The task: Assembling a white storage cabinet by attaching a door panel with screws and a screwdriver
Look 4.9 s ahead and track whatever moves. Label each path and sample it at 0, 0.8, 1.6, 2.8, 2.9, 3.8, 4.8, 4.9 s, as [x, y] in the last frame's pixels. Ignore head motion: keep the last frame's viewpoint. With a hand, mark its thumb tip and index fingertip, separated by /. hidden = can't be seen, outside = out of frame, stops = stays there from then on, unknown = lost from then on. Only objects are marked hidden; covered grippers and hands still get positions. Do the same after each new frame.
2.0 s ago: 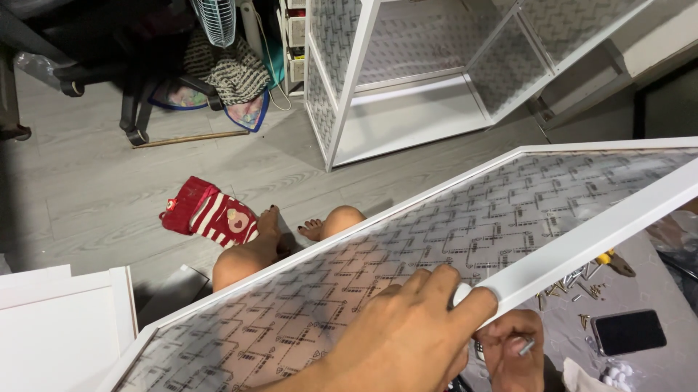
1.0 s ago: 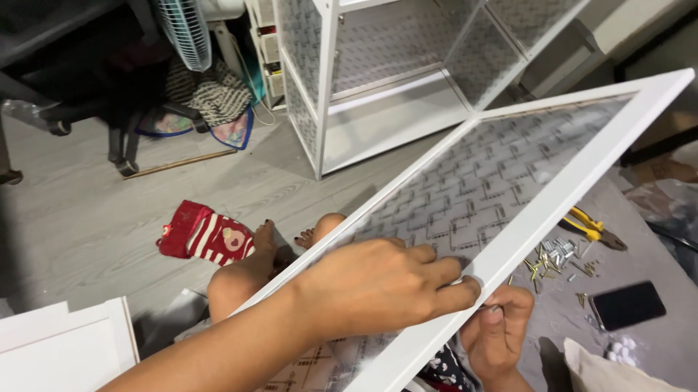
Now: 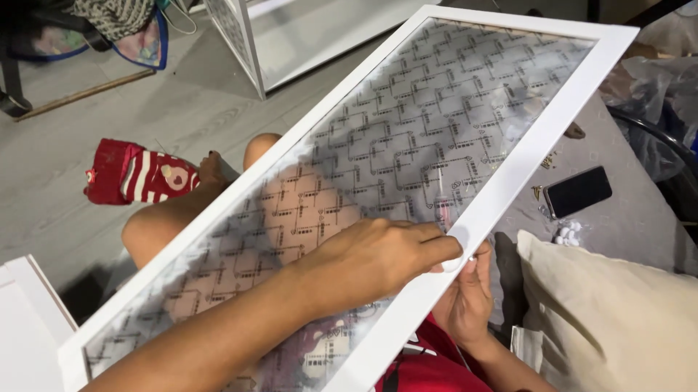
white-framed translucent door panel: [354, 191] [263, 174] [240, 223] [301, 174] [306, 179] [447, 355] [392, 319] [390, 319]
small white door knob: [452, 262] [392, 221] [382, 238] [363, 258] [364, 264] [438, 221] [338, 193] [337, 192]
silver L-shaped hex key: hidden hidden hidden hidden hidden [490, 255] [396, 233] [396, 238]
small metal screw: hidden hidden hidden hidden hidden [463, 266] [373, 223] [375, 225]
left hand: [448, 271]/[438, 268] [375, 229]/[402, 212] [364, 233]/[388, 239] [385, 279]/[365, 244] [383, 283]/[364, 246] [450, 317]/[435, 173] [367, 271]/[343, 162] [366, 272]/[338, 157]
right hand: [469, 262]/[464, 252] [399, 206]/[406, 185] [408, 214]/[406, 191] [370, 250]/[349, 241] [368, 253]/[346, 244] [508, 277]/[490, 249] [403, 257]/[411, 244] [398, 272]/[410, 259]

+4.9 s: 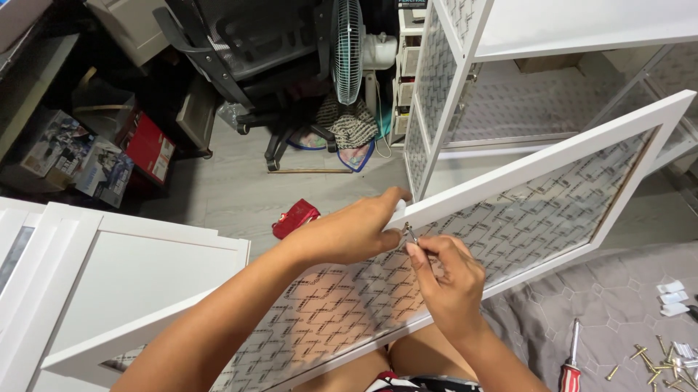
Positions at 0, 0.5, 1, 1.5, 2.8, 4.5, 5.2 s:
white-framed translucent door panel: [398, 272] [395, 277] [394, 283] [395, 286] [402, 286] [485, 322] [493, 323]
small white door knob: [398, 208] [395, 213] [399, 220] [401, 223] [412, 230] outside outside
silver L-shaped hex key: [413, 236] [415, 243] [414, 256] [416, 259] [420, 261] hidden hidden
small metal screw: [407, 226] [404, 231] [407, 238] [409, 242] [416, 254] hidden hidden
left hand: [395, 235]/[405, 201] [392, 243]/[405, 209] [394, 257]/[407, 213] [393, 260]/[408, 219] [402, 265]/[419, 216] outside/[480, 383] outside
right hand: [409, 251]/[416, 249] [410, 248]/[417, 254] [409, 260]/[420, 271] [410, 264]/[422, 276] [438, 290]/[416, 272] unknown

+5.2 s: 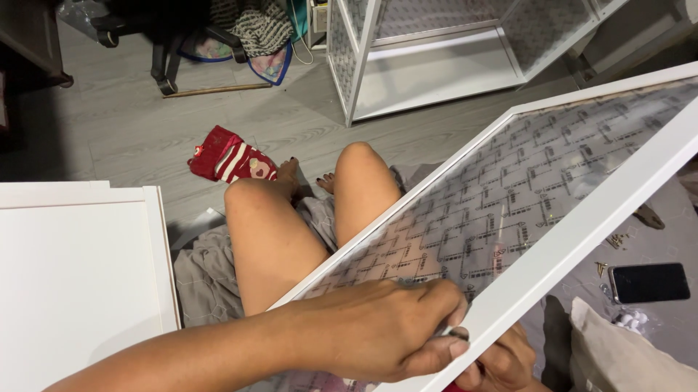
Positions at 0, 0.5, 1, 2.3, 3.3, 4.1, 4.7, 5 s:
white-framed translucent door panel: [464, 250] [464, 234] [443, 221] [435, 212] [445, 226] [441, 217] [439, 221] [424, 222]
small white door knob: [454, 332] hidden hidden hidden hidden [399, 251] [398, 251] [393, 262]
silver L-shaped hex key: hidden [453, 318] [441, 298] [444, 284] hidden [444, 323] [436, 314] hidden
left hand: [460, 351]/[448, 322] [449, 297]/[428, 291] [422, 276]/[402, 273] [419, 272]/[417, 258] [438, 290]/[440, 290] [427, 263]/[416, 257] [413, 259]/[421, 256] [404, 275]/[413, 254]

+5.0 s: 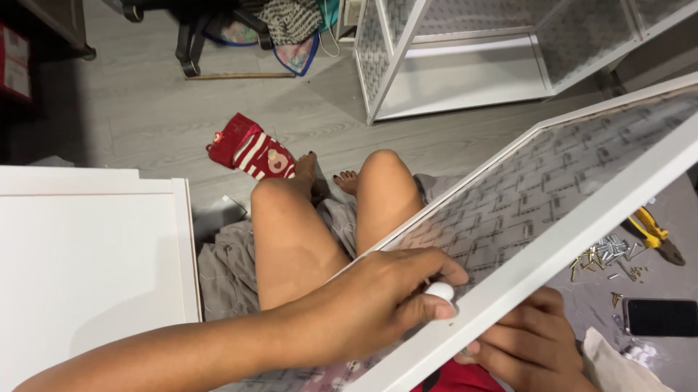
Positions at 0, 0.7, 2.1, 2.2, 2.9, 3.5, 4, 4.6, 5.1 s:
white-framed translucent door panel: [469, 250] [456, 250] [470, 249] [471, 245] [435, 222] [417, 231] [411, 220] stops
small white door knob: [440, 292] [436, 291] [448, 302] [445, 288] [408, 212] [393, 222] [381, 204] [385, 210] [384, 209]
silver L-shaped hex key: hidden hidden hidden hidden [402, 293] [402, 293] [402, 293] [444, 276] [466, 277]
small metal screw: hidden hidden hidden hidden hidden [409, 245] [398, 229] [403, 240] [399, 238]
left hand: [453, 308]/[460, 285] [453, 307]/[428, 287] [445, 318]/[465, 303] [449, 305]/[466, 285] [386, 264]/[418, 193] [383, 260]/[412, 171] [376, 245]/[395, 164] [384, 253]/[400, 168] [386, 254]/[390, 176]
right hand: [476, 353]/[469, 346] [474, 340]/[480, 304] [500, 329]/[479, 311] [476, 324]/[469, 297] [419, 234]/[424, 213] [395, 289]/[380, 278] [386, 284]/[381, 281] [434, 277]/[433, 271] [439, 275]/[452, 270]

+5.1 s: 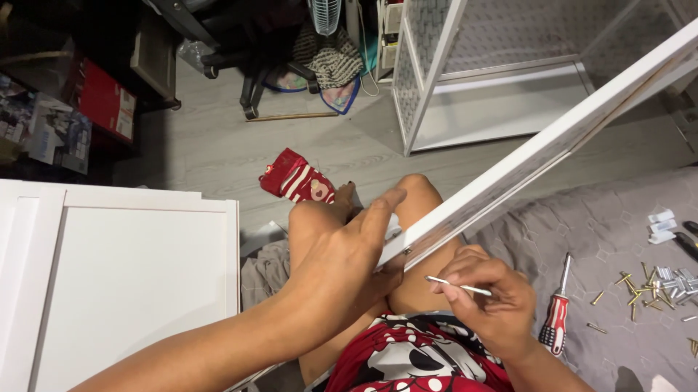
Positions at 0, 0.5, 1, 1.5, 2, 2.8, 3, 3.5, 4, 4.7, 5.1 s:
silver L-shaped hex key: [458, 285] [416, 255] [421, 264] [420, 261] [417, 263] [410, 266] [409, 264] [417, 270] [422, 269] [414, 270] [419, 272]
left hand: [394, 267]/[396, 196] [394, 262]/[395, 192] [396, 263]/[396, 197] [396, 265]/[397, 194] [398, 263]/[398, 192] [402, 263]/[391, 197] [384, 269]/[391, 212] [389, 269]/[398, 208] stops
right hand: [443, 288]/[453, 283] [424, 259]/[424, 252] [426, 268]/[428, 260] [426, 264]/[427, 255] [430, 260]/[426, 254] [430, 260]/[427, 257] [412, 271]/[436, 289] [414, 283]/[416, 301] [426, 269]/[423, 261] [420, 272]/[432, 281] [422, 284]/[445, 273]

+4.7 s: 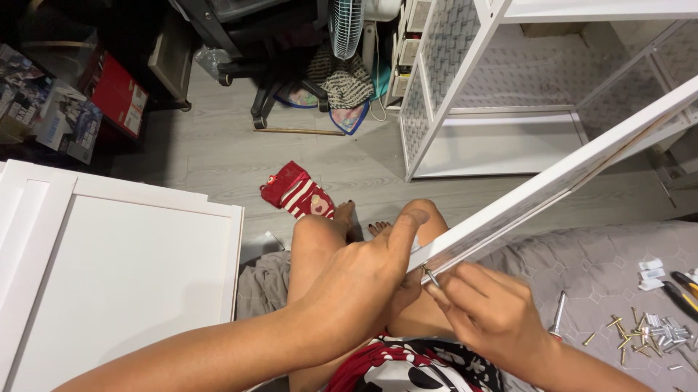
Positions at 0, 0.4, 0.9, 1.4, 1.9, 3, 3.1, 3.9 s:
white-framed translucent door panel: [434, 253] [436, 254] [438, 258] [442, 261] [441, 261] [442, 269] [442, 269] [440, 283]
silver L-shaped hex key: [433, 279] [437, 282] [439, 292] [442, 287] [450, 292] [447, 295] [448, 295] [453, 306]
small metal screw: [426, 269] [429, 271] [430, 276] [433, 277] [430, 279] [438, 283] [439, 283] [447, 295]
left hand: [406, 284]/[418, 218] [408, 283]/[417, 221] [410, 287]/[419, 227] [406, 292]/[419, 237] [409, 290]/[417, 251] [419, 297]/[420, 260] [421, 296]/[419, 262] [451, 263]/[429, 271]
right hand: [434, 283]/[444, 293] [435, 295]/[457, 287] [424, 313]/[428, 307] [453, 291]/[479, 279] [479, 275]/[481, 271] [414, 336]/[433, 319] [415, 338]/[432, 321] [442, 337]/[445, 323]

